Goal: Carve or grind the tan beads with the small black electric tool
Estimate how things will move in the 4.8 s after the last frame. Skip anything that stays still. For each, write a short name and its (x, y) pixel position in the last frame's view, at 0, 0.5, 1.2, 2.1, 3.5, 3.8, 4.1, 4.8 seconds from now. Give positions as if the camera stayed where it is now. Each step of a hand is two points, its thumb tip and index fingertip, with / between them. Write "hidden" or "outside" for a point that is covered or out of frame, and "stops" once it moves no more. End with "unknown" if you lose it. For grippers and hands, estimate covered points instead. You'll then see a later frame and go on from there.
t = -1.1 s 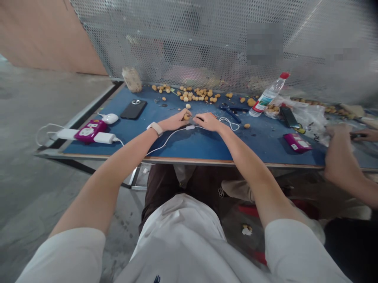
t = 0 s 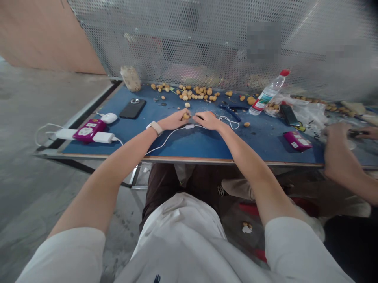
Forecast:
tan bead: (186, 116) (187, 117) (186, 118) (186, 117) (187, 119) (186, 118) (183, 114) (176, 106)
left hand: (189, 122)/(189, 118) (188, 122)/(189, 119) (189, 122)/(190, 118) (190, 123)/(188, 119) (189, 126)/(189, 122) (188, 125)/(188, 121) (187, 124)/(185, 118) (188, 115)/(180, 108)
right hand: (190, 117)/(198, 123) (190, 116)/(198, 123) (190, 118)/(199, 123) (190, 118)/(198, 124) (191, 130)/(196, 125) (188, 130)/(195, 127) (187, 128)/(192, 127) (195, 118)/(195, 120)

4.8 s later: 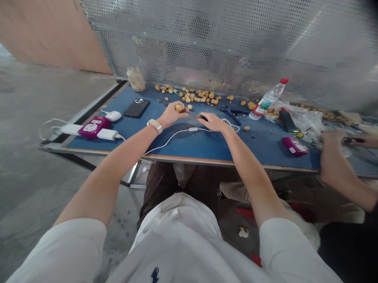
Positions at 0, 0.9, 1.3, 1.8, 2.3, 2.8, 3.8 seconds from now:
tan bead: (179, 108) (179, 110) (180, 112) (180, 112) (181, 112) (181, 110) (191, 127)
left hand: (190, 116)/(182, 110) (191, 118)/(182, 112) (192, 121)/(182, 114) (191, 122)/(182, 114) (191, 122)/(182, 115) (191, 120)/(182, 112) (197, 137)/(194, 132)

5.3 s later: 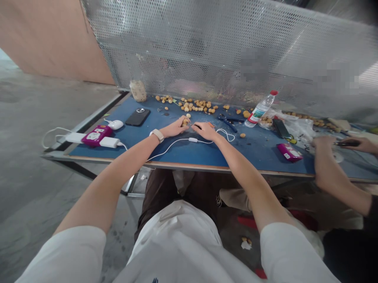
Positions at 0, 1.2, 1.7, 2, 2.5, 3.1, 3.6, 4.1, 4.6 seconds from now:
left hand: (191, 129)/(189, 123) (186, 131)/(188, 123) (189, 120)/(188, 123) (190, 118)/(188, 124) (190, 118)/(188, 125) (189, 119)/(187, 123) stops

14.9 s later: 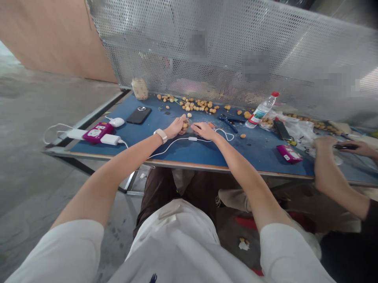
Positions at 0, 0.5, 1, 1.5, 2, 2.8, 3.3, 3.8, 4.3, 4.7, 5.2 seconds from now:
small black electric rotary tool: (198, 127) (198, 128) (199, 126) (205, 133) (204, 133) (204, 125) (204, 123) stops
tan bead: (185, 125) (184, 124) (186, 128) (189, 133) (189, 134) (188, 125) (185, 123) stops
left hand: (189, 109)/(186, 123) (187, 109)/(184, 123) (191, 119)/(186, 124) (195, 140)/(191, 138) (195, 139)/(191, 138) (197, 130)/(193, 131) (198, 124)/(192, 127) (197, 126)/(194, 126) stops
right hand: (188, 125)/(195, 132) (187, 126)/(194, 133) (189, 121)/(194, 130) (199, 144)/(202, 140) (200, 144)/(201, 140) (196, 131)/(198, 131) (192, 127)/(195, 127) (191, 126)/(198, 126) stops

